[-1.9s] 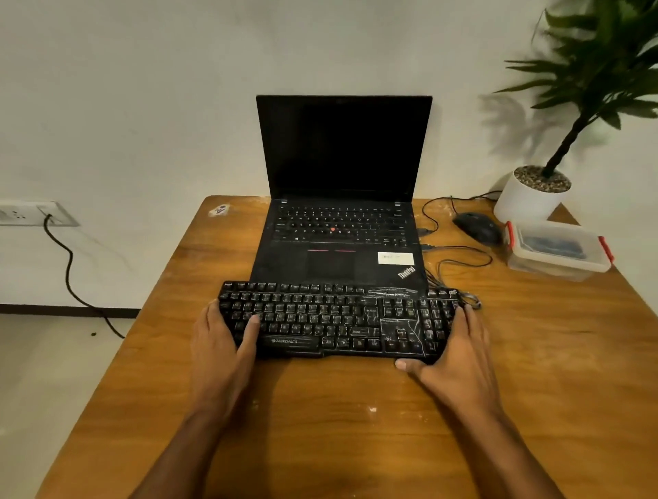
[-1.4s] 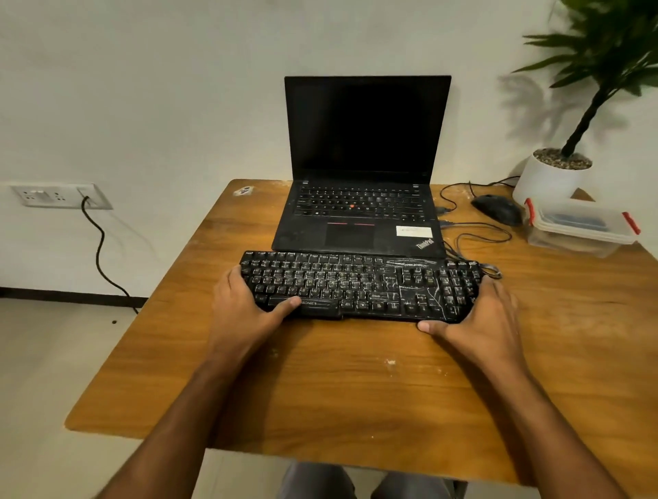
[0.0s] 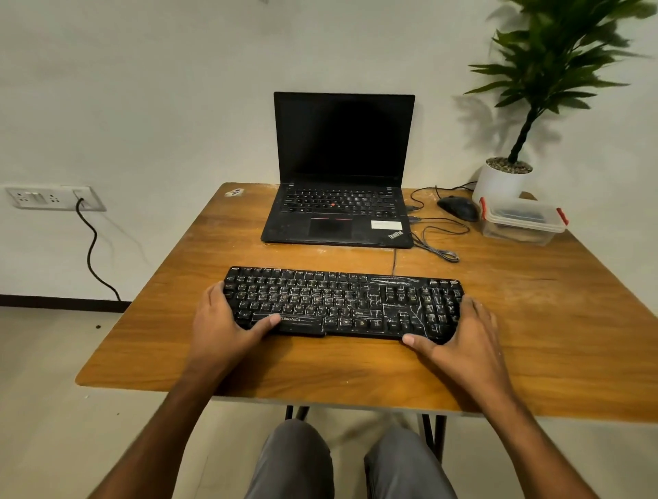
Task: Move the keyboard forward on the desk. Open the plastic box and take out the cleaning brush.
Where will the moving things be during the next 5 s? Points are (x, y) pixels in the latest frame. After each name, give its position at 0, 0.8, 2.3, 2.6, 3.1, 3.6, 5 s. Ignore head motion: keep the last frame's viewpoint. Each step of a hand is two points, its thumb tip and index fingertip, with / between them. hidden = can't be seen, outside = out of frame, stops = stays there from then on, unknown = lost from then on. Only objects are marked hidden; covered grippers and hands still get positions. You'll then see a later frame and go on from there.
clear plastic box: (521, 224) (521, 224) (532, 243) (551, 281) (560, 309) (554, 308) (551, 304)
clear plastic lid: (523, 213) (523, 213) (534, 228) (552, 264) (557, 294) (551, 293) (555, 245)
black cleaning brush: (520, 215) (520, 215) (540, 232) (557, 269) (567, 301) stops
left hand: (279, 316)/(223, 283) (427, 257)/(394, 212) (522, 242)/(509, 212) (541, 278)/(509, 236) (517, 276)/(517, 264) (493, 270)/(502, 284) (522, 222)/(521, 228)
right hand: (403, 337)/(465, 296) (490, 286)/(536, 250) (563, 248)/(585, 230) (585, 290)/(612, 269) (636, 308)/(638, 305) (633, 311)/(631, 307) (628, 243)/(620, 246)

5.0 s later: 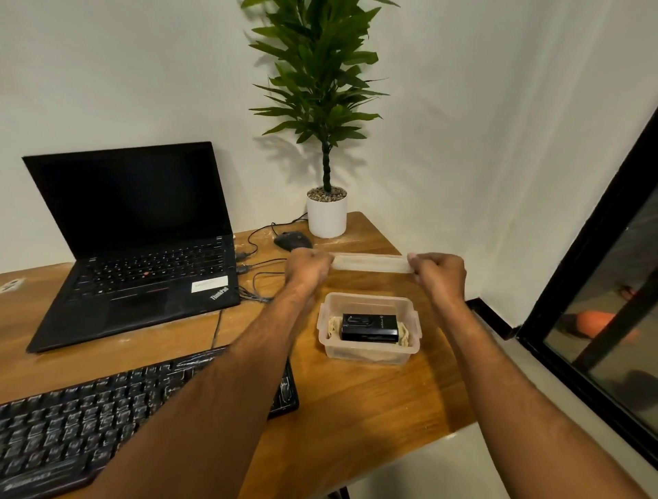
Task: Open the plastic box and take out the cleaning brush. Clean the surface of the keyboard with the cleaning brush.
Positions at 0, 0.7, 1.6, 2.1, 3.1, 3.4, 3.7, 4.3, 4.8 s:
black external keyboard: (123, 420) (123, 420) (123, 420) (123, 420) (123, 420) (123, 420) (126, 420) (142, 413) (145, 412)
clear plastic lid: (371, 263) (370, 283) (366, 276) (366, 276) (366, 276) (366, 276) (366, 276) (366, 276) hidden
black cleaning brush: (369, 327) (369, 327) (360, 300) (302, 315) (111, 341) (17, 375) outside outside outside
left hand: (330, 252)/(332, 258) (342, 274)/(340, 264) (345, 323)/(349, 287) (297, 319)/(295, 276) (103, 372)/(99, 316) outside outside outside outside
right hand: (413, 253)/(409, 256) (400, 275)/(402, 264) (358, 319)/(357, 288) (296, 318)/(298, 306) (114, 341)/(134, 323) (21, 377)/(33, 354) outside outside outside

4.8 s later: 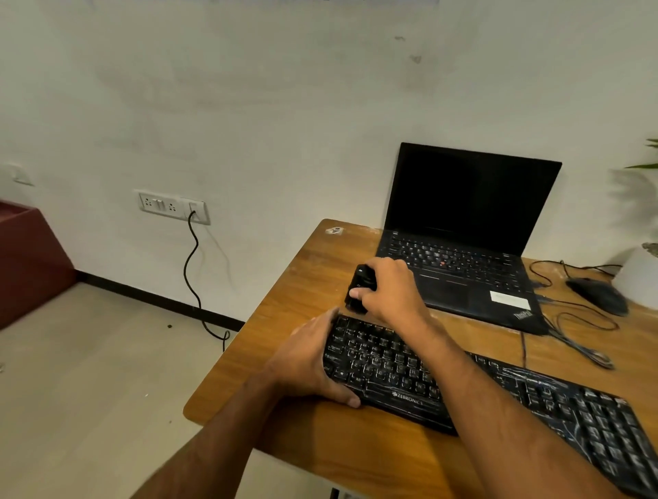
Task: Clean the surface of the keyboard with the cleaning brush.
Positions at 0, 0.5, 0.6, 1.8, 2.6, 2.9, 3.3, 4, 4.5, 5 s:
black cleaning brush: (361, 288) (369, 293) (359, 300) (347, 313) (354, 308) (351, 310) (351, 311) (348, 318) (345, 317) (346, 324)
left hand: (362, 403)/(343, 303) (362, 405)/(340, 303) (363, 405)/(343, 305) (362, 404)/(351, 315) (362, 403)/(347, 307) (363, 404)/(350, 313) (363, 401)/(351, 315) (363, 401)/(352, 321) stops
right hand: (349, 290)/(358, 277) (355, 296)/(363, 284) (350, 299)/(358, 286) (338, 313)/(346, 304) (344, 307)/(354, 301) (343, 307)/(352, 300) (343, 303)/(351, 296) (339, 311)/(348, 306) (338, 310)/(346, 306) (337, 315)/(345, 310)

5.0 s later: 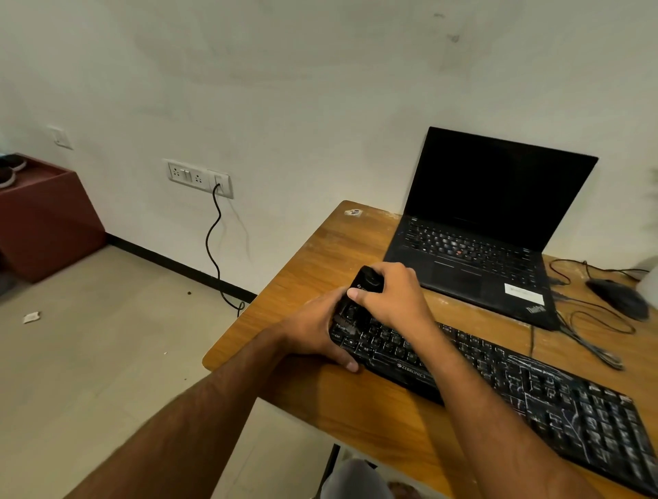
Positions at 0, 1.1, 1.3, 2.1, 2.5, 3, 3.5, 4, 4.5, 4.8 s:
black cleaning brush: (358, 298) (355, 304) (350, 314) (372, 311) (375, 310) (392, 276) (393, 272) (387, 281) (391, 281) (386, 289)
left hand: (356, 369)/(363, 299) (352, 365)/(362, 296) (352, 366)/(360, 296) (373, 374)/(364, 288) (372, 374)/(362, 288) (371, 371)/(362, 283) (373, 372)/(363, 284) stops
right hand: (349, 288)/(358, 285) (345, 300)/(352, 291) (337, 313)/(344, 303) (358, 311)/(365, 304) (364, 304)/(370, 300) (382, 270)/(391, 265) (384, 268)/(393, 259) (373, 280)/(382, 268) (380, 277)/(390, 274) (374, 283)/(385, 280)

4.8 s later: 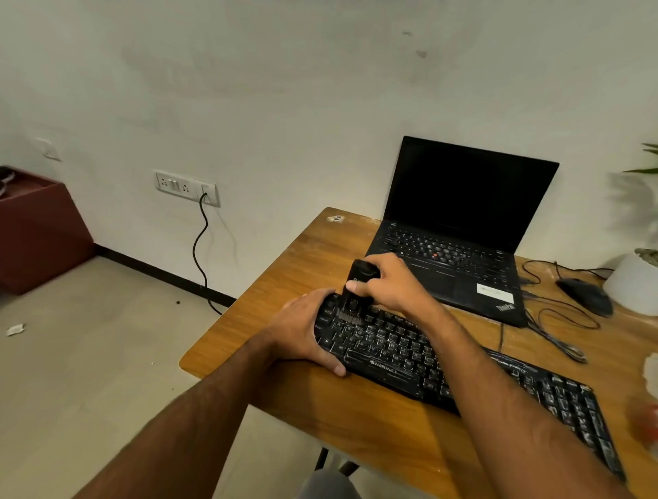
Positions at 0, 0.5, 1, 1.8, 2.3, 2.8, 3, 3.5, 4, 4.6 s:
black external keyboard: (454, 374) (454, 374) (454, 375) (456, 375) (454, 373) (454, 374) (455, 374) (454, 373) (453, 374) (441, 365)
black cleaning brush: (358, 289) (352, 292) (349, 287) (358, 307) (350, 311) (356, 311) (354, 316) (347, 319) (359, 315) (393, 286)
left hand: (347, 369)/(340, 290) (346, 369)/(340, 290) (346, 370)/(341, 293) (346, 370)/(339, 291) (346, 370)/(341, 292) (346, 371)/(338, 290) (347, 371)/(340, 291) (347, 369)/(340, 292) (347, 370)/(337, 291) (347, 371)/(364, 292)
right hand: (346, 284)/(356, 281) (338, 290)/(349, 285) (337, 286)/(344, 276) (342, 301)/(350, 289) (340, 305)/(344, 300) (347, 301)/(352, 300) (346, 306)/(349, 302) (335, 315)/(341, 308) (349, 307)/(356, 305) (382, 280)/(395, 280)

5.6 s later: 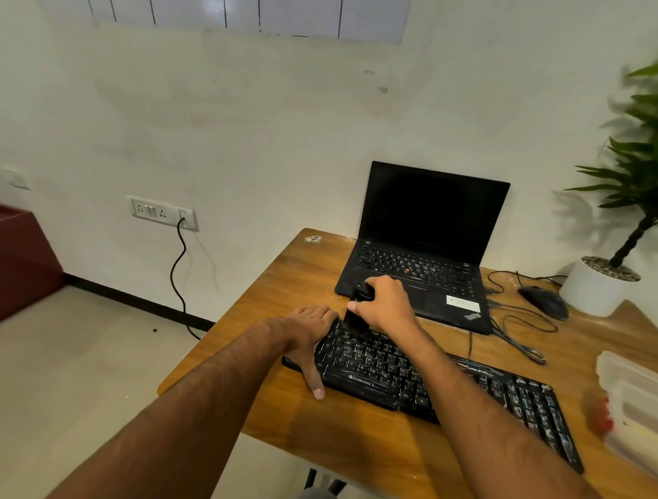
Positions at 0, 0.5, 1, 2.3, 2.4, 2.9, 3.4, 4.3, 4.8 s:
black cleaning brush: (359, 308) (356, 309) (354, 315) (361, 325) (348, 318) (354, 329) (345, 328) (352, 345) (358, 347)
right hand: (349, 305)/(360, 300) (348, 303)/(357, 300) (343, 315)/(352, 309) (346, 325)/(354, 309) (336, 318)/(345, 307) (343, 333)/(352, 318) (335, 331)/(345, 319) (340, 346)/(346, 335) (345, 355)/(350, 339)

